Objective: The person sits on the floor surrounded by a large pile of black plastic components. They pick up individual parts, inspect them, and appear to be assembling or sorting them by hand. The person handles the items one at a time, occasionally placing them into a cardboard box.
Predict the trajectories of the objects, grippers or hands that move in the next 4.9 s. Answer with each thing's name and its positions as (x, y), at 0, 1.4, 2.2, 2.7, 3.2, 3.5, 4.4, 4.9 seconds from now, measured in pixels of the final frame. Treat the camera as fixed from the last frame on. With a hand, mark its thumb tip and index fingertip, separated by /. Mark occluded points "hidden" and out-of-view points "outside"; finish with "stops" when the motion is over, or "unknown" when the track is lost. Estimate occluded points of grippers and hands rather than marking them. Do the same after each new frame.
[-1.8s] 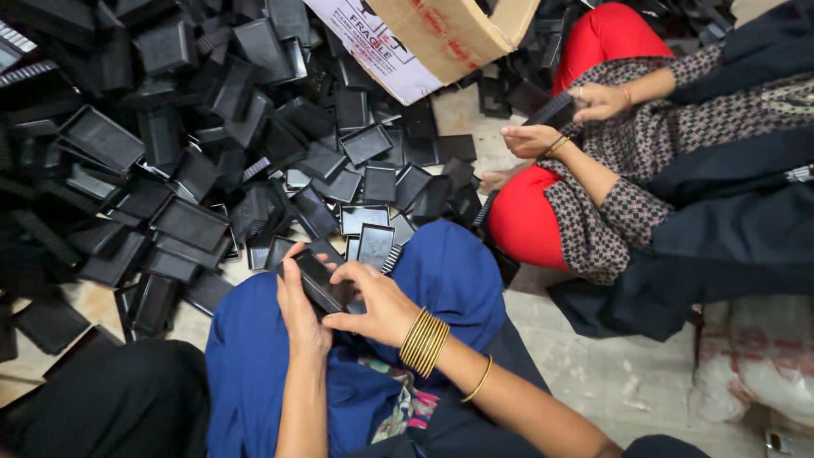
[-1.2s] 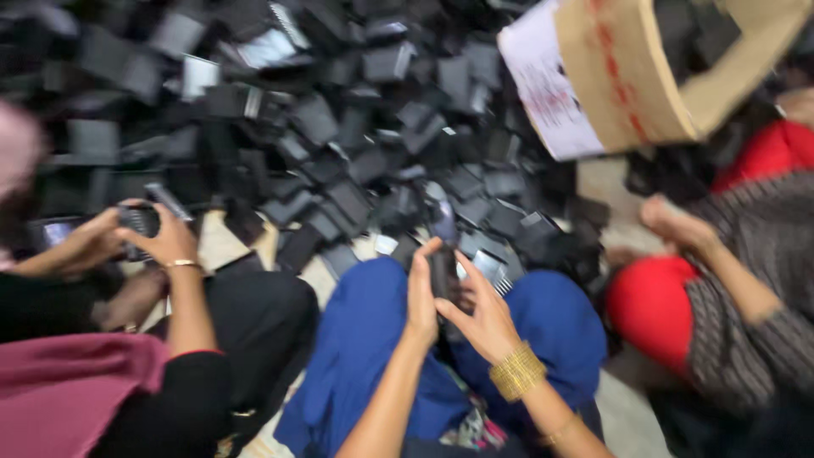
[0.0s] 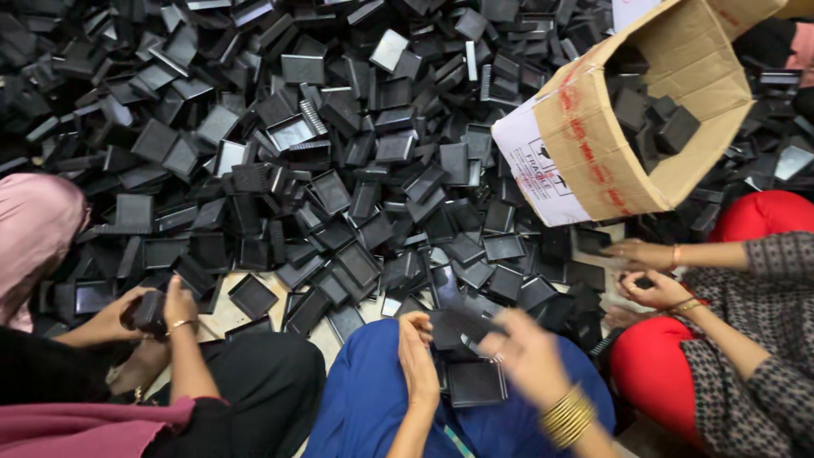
black ribbed plastic tray: hidden hidden (466, 257) (459, 259) (472, 279) hidden hidden hidden
left hand: (404, 325)/(424, 325) (479, 196)/(483, 169) (458, 218)/(456, 217) (470, 188)/(463, 175) (473, 249)/(479, 251) (443, 207)/(436, 187) (391, 245)/(394, 246) (423, 347)/(409, 321)
right hand: (491, 339)/(499, 319) (520, 344)/(517, 339) (514, 346)/(512, 342) (514, 351)/(513, 346) (514, 349)/(514, 344) (514, 349)/(515, 344) (514, 343)/(514, 340) (518, 336)/(518, 333)

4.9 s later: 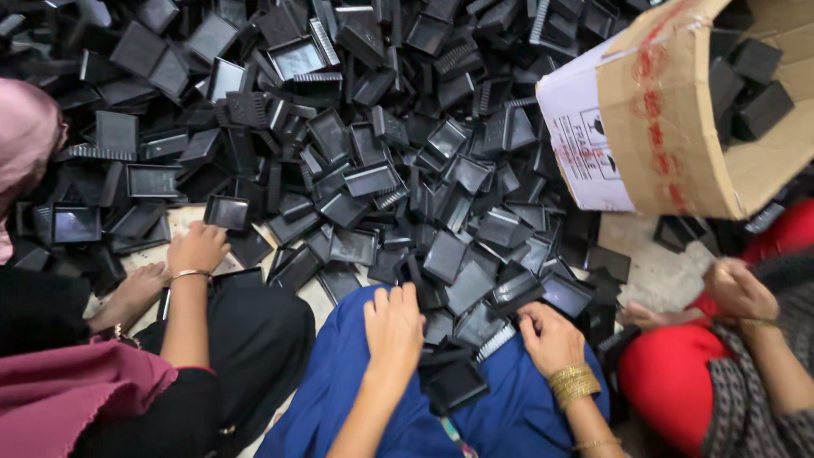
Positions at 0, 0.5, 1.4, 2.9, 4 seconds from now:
black ribbed plastic case half: hidden hidden hidden (394, 317) (366, 75)
left hand: (422, 316)/(411, 288) (424, 356)/(407, 322) (427, 294)/(394, 256) (368, 291)/(392, 279) (350, 29)/(367, 42)
right hand: (523, 316)/(523, 313) (466, 299)/(468, 292) (431, 271)/(430, 259) (476, 327)/(475, 320) (475, 337)/(476, 333)

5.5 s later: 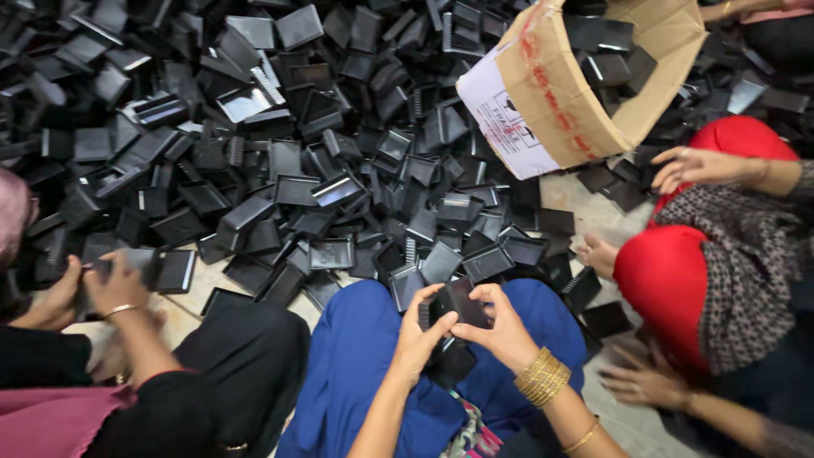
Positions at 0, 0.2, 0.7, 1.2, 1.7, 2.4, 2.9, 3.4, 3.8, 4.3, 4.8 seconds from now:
black ribbed plastic case half: (439, 309) (432, 311) (416, 313) (416, 316) (419, 315) (426, 315) (436, 341) (512, 161) hidden hidden hidden
flat black plastic lid: (467, 304) (462, 304) (475, 286) (434, 312) (432, 312) (433, 314) (438, 347) (515, 164) hidden hidden hidden
black ribbed plastic case half: hidden hidden hidden hidden hidden hidden (451, 297) (451, 297) (431, 294) (408, 290) (399, 293)
flat black plastic lid: hidden hidden hidden hidden hidden (525, 238) (525, 238) (525, 238) (525, 238) (525, 238) (528, 272)
left hand: (454, 315)/(445, 287) (450, 314)/(441, 286) (422, 294)/(409, 270) (390, 292)/(413, 277) (397, 290)/(421, 275) (399, 292)/(424, 276) (406, 300)/(407, 315) (377, 294)/(392, 280) (431, 318)/(445, 292) (384, 286)/(378, 274) (391, 288)/(400, 279)
right hand: (457, 331)/(473, 299) (452, 334)/(468, 299) (485, 300)/(494, 287) (424, 347)/(443, 310) (424, 334)/(439, 286) (420, 341)/(428, 283) (437, 358)/(441, 323) (548, 174)/(540, 172) (524, 249)/(527, 239) (536, 259)/(526, 239) (545, 263)/(537, 255)

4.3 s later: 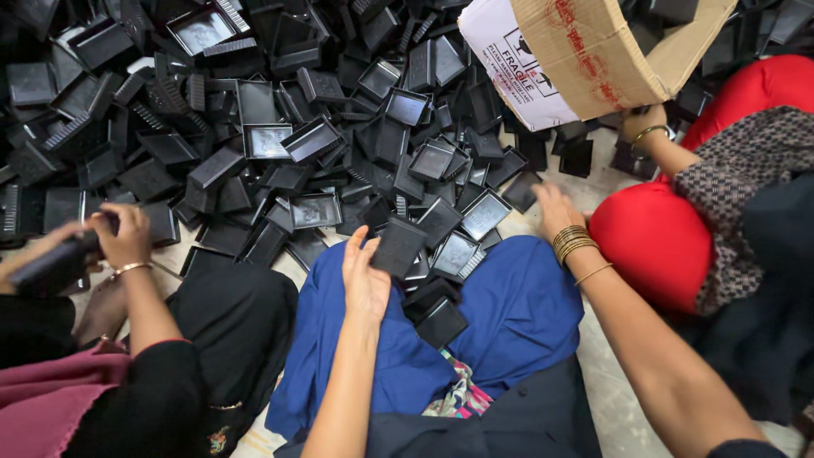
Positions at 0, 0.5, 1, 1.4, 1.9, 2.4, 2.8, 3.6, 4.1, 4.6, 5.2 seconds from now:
black ribbed plastic case half: (398, 248) (388, 254) (433, 275) (461, 270) (430, 269) (422, 273) (427, 269) (427, 277) (428, 297) hidden hidden
flat black plastic lid: (521, 191) (529, 228) (541, 273) (497, 265) (445, 265) (433, 270) (435, 265) (431, 278) (427, 304) hidden hidden
left hand: (373, 244)/(366, 230) (379, 247)/(389, 237) (414, 264)/(429, 261) (441, 263)/(455, 249) (406, 247)/(428, 229) (398, 245)/(424, 229) (409, 244)/(427, 228) (386, 247)/(406, 236) (382, 251)/(404, 274) (366, 251)/(389, 250) (375, 252)/(395, 260)
right hand: (538, 211)/(529, 189) (549, 218)/(540, 208) (532, 300)/(533, 258) (503, 274)/(509, 246) (438, 287)/(448, 243) (429, 292)/(439, 241) (432, 284)/(445, 233) (435, 289)/(445, 239) (438, 317)/(437, 291) (568, 64)/(572, 68) (499, 184)/(518, 184)

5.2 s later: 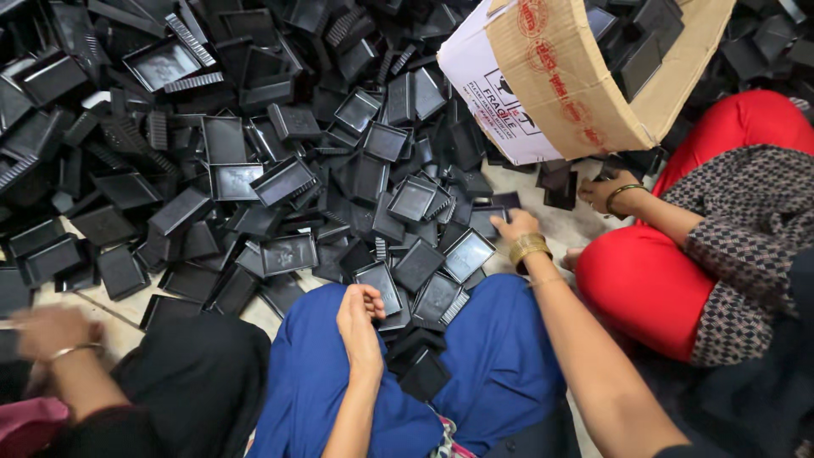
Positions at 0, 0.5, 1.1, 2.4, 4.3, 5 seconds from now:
black plastic case half: (504, 206) (405, 303) (372, 298) (403, 300) (541, 103) hidden
flat black plastic lid: (485, 221) (485, 221) (518, 222) (485, 299) (542, 120) hidden
left hand: (355, 291)/(377, 298) (408, 305)/(388, 265) (339, 288)/(364, 258) (374, 278)/(396, 259) (324, 293)/(356, 274) (325, 291)/(350, 280)
right hand: (483, 212)/(502, 211) (438, 306)/(433, 278) (511, 230)/(516, 227) (476, 299)/(507, 288) (538, 156)/(534, 146) (432, 207)/(439, 198)

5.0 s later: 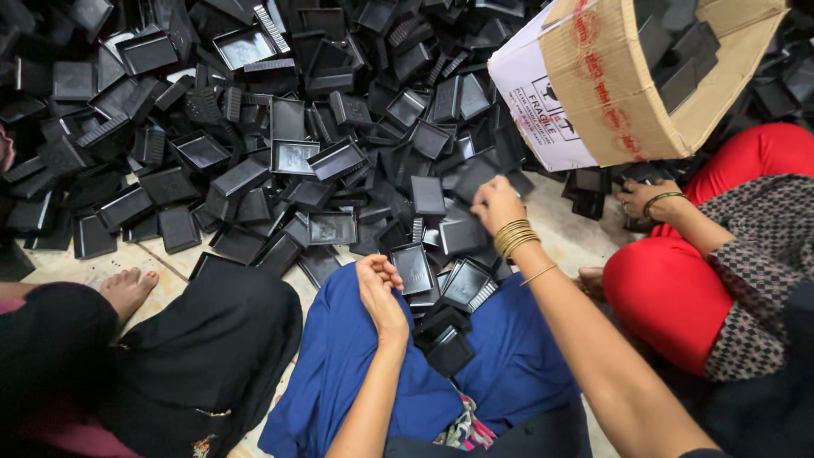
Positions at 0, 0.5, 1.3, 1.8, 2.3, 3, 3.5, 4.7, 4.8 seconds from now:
black plastic case half: hidden hidden hidden (475, 225) (396, 248) (385, 283) (388, 287) (402, 287) (404, 290)
left hand: (363, 267)/(385, 261) (409, 264)/(413, 251) (359, 267)/(366, 239) (393, 259)/(392, 240) (364, 255)/(367, 242) (346, 261)/(370, 245) (347, 263)/(381, 252) (370, 260)/(401, 254) (371, 267)/(403, 259)
right hand: (467, 203)/(475, 195) (462, 239)/(465, 210) (441, 337)/(426, 303) (483, 230)/(487, 216) (446, 298)/(444, 270) (442, 300)/(442, 278) (448, 287)/(445, 284) (438, 14)/(483, 3) outside

